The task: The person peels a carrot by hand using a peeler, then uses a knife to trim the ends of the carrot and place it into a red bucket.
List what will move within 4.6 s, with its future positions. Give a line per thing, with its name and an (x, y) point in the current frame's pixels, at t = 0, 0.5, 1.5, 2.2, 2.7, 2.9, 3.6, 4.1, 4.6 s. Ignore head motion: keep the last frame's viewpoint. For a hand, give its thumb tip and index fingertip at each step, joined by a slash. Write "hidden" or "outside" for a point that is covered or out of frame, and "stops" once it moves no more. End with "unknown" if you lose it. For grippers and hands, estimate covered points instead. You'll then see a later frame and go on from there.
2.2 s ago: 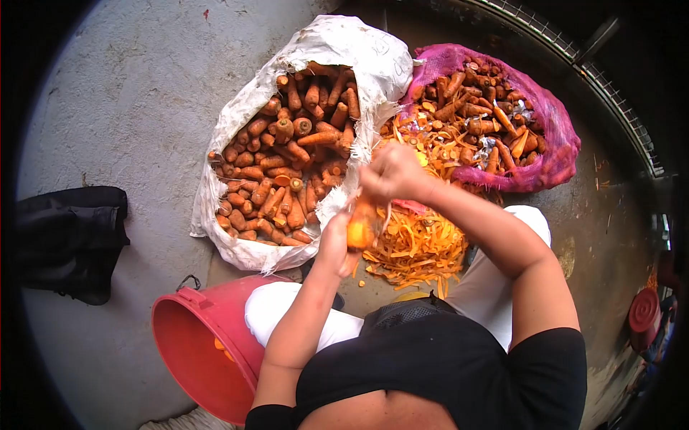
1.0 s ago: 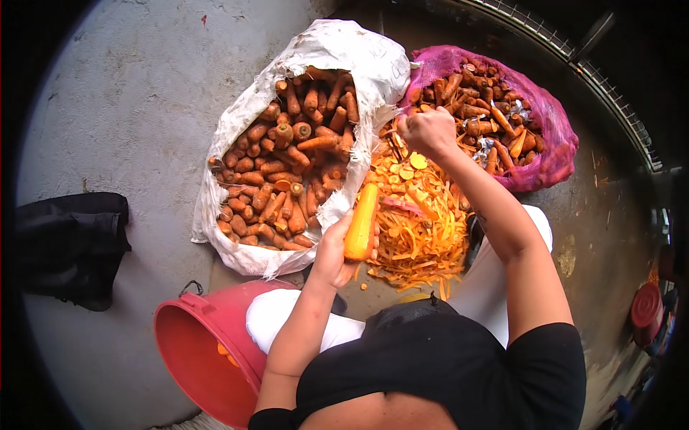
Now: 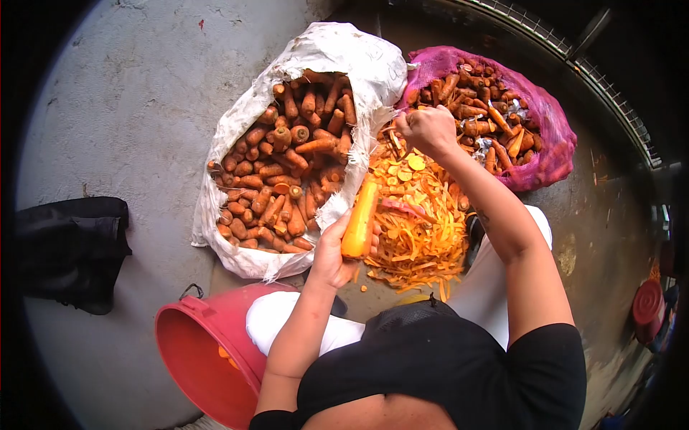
thick peeled carrot: (361, 220) (359, 227) (360, 229) (356, 231) (354, 219) (358, 227) (369, 222) (356, 220) (335, 216)
white Y-shaped peeler: (395, 141) (363, 231) (365, 235) (361, 238) (395, 164) (367, 224) (398, 158) (371, 180) (412, 187)
left hand: (344, 210)/(368, 210) (342, 207)/(362, 203) (341, 210)/(362, 205) (339, 210)/(358, 205) (342, 211)/(364, 210) (341, 210)/(359, 206) (352, 214)/(373, 205) (342, 211)/(363, 211) (331, 201)/(338, 201)
right hand: (402, 114)/(413, 133) (352, 196)/(372, 205) (352, 197)/(374, 207) (354, 198)/(371, 208) (392, 135)/(402, 151) (358, 188)/(378, 198) (398, 130)/(417, 147) (371, 150)/(383, 166) (403, 194)/(415, 193)

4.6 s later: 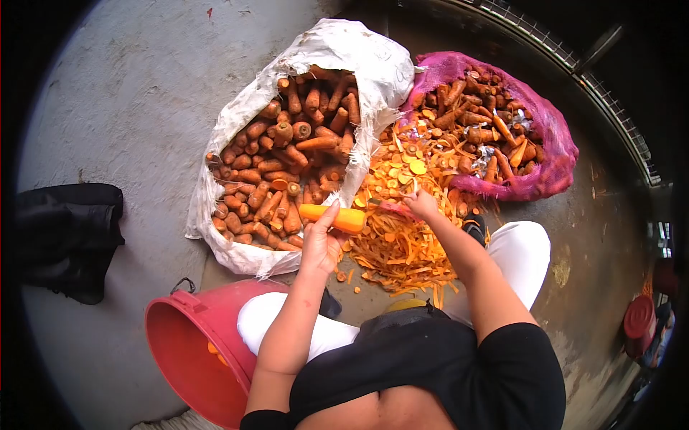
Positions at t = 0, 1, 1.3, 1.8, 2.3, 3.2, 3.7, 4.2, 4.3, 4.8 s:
thick peeled carrot: (335, 217) (334, 203) (353, 204) (357, 212) (333, 200) (328, 198) (325, 199) (325, 196) (325, 195) (327, 201)
pink-handled knife: (394, 207) (376, 194) (384, 189) (325, 204) (288, 238) (286, 234) (273, 240) (273, 235) (279, 231) (283, 231)
left hand: (332, 202)/(339, 202) (325, 198)/(327, 195) (353, 210)/(342, 201) (369, 227)/(356, 212) (338, 206)/(326, 194) (325, 206)/(316, 194) (320, 208)/(313, 194) (318, 207)/(312, 194) (317, 206)/(311, 194) (322, 213)/(315, 203)
right hand: (403, 198)/(415, 197) (400, 190)/(411, 171) (395, 190)/(400, 188) (367, 199)/(367, 193) (366, 217)/(367, 210) (359, 216)/(355, 215) (356, 213)/(361, 223) (356, 213)/(352, 216) (357, 212)/(353, 218) (355, 211)/(361, 224)

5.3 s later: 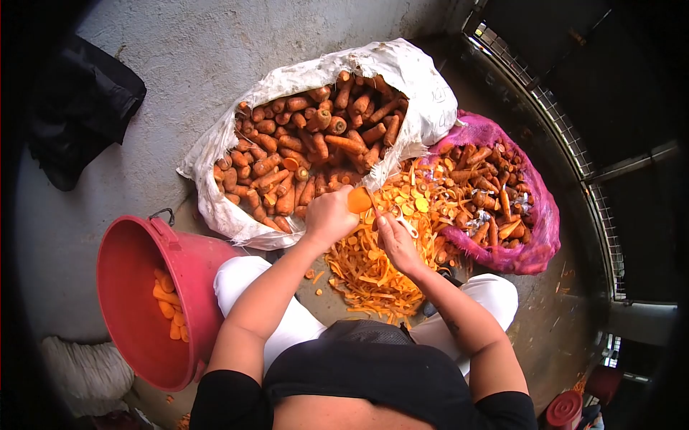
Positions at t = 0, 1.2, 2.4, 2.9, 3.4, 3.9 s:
thick peeled carrot: (356, 201) (361, 218) (371, 194) (372, 195) (370, 192) (349, 191)
pink-handled knife: (375, 205) (374, 220) (393, 210) (389, 207) (385, 199) (403, 212)
left hand: (352, 210)/(349, 197) (355, 239)/(359, 233) (364, 203)/(361, 186) (367, 198)/(362, 185) (368, 198)/(360, 186) (366, 202)/(358, 193)
right hand: (380, 219)/(377, 231) (383, 233)/(382, 231) (399, 224)/(396, 237) (394, 224)/(393, 231) (391, 220)/(392, 223) (409, 217)/(402, 238)

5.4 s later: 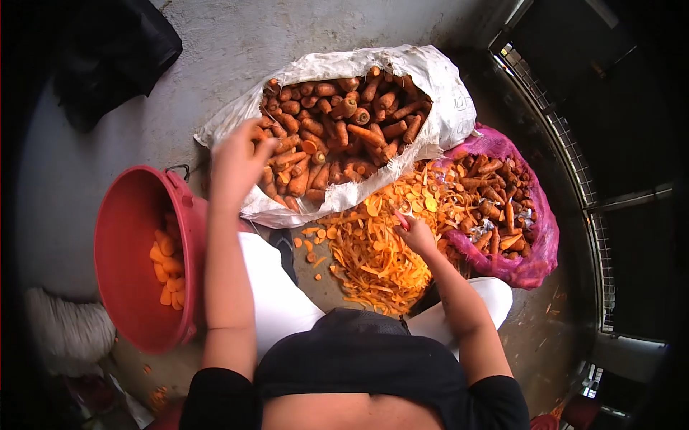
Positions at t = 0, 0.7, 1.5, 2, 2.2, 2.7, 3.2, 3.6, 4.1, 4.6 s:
pink-handled knife: (401, 218) (330, 186) (335, 185) (365, 181) (367, 176) (384, 182) (383, 180) (383, 178) (390, 217) (391, 213)
long tapered carrot: hidden (317, 169) (317, 169) (345, 174) (349, 159) (354, 172) (358, 175) (360, 176) (354, 158) (347, 159)
left hand: (272, 141)/(259, 123) (306, 172)/(300, 165) (306, 165)/(298, 159) (334, 171)/(314, 171) (364, 168)/(360, 169) (349, 182)/(347, 165) (352, 184)/(352, 170) (352, 184)/(352, 171) (358, 171)/(349, 154) (344, 139)/(360, 155)
right hand: (397, 226)/(404, 224) (334, 193)/(338, 188) (338, 202)/(347, 192) (354, 191)/(351, 193) (350, 192)/(350, 194) (388, 196)/(376, 197) (384, 195)/(377, 196) (385, 194)/(378, 195) (390, 229)/(395, 234) (407, 217)/(418, 215)

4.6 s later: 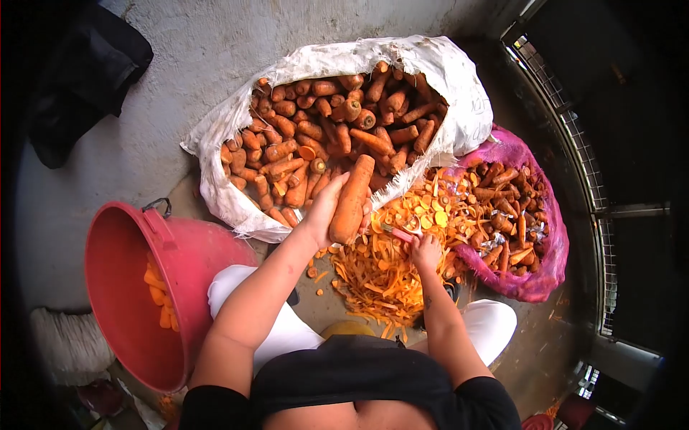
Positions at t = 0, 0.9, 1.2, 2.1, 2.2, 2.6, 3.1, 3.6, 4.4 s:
white Y-shaped peeler: (417, 231) (438, 201) (442, 204) (406, 264) (406, 269) (405, 278) (403, 278) (458, 229) (419, 274)
pink-handled knife: (398, 233) (412, 241) stops
long tapered carrot: (351, 200) (358, 201) (368, 217) (396, 249) (398, 253) (403, 263) (401, 266) (403, 280) (402, 270)
left hand: (347, 171)/(368, 192) (354, 180)/(371, 185) (368, 198)/(377, 204) (394, 224)/(403, 234) (397, 226)/(407, 237) (403, 235)/(415, 246) (399, 238)/(413, 250) (400, 255)/(414, 269) (404, 239)/(417, 253)
right hand: (416, 236)/(427, 232) (438, 215)/(437, 209) (448, 216)/(435, 231) (423, 233)/(436, 253) (422, 237)/(435, 256) (420, 244)/(431, 261) (417, 242)/(422, 256) (474, 207)/(472, 227) (434, 236)/(440, 255)

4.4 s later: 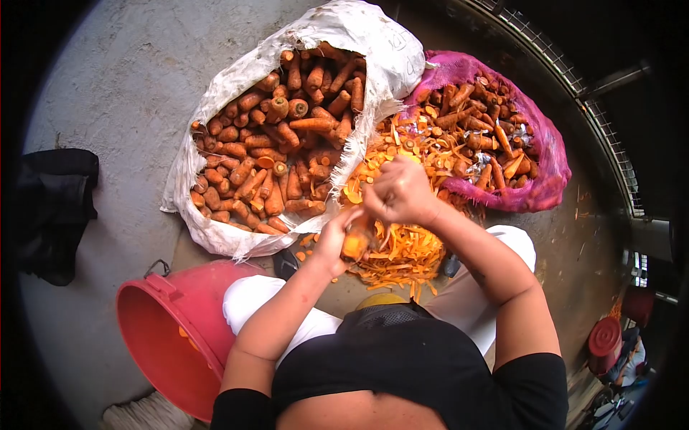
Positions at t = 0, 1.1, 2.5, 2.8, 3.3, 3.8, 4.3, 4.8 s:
white Y-shaped peeler: (372, 231) (352, 237) (382, 200) (401, 161) (362, 236) (363, 235) (371, 224) (400, 164)
long tapered carrot: (358, 233) (350, 222) (363, 226) (351, 225) (351, 217) (355, 225) (361, 220) (346, 216)
right hand: (367, 189)/(386, 204) (353, 200)/(371, 213) (383, 158)/(396, 175) (415, 134)/(421, 154) (357, 202)/(381, 214) (361, 196)/(384, 207) (368, 185)/(389, 197) (410, 138)/(417, 157)

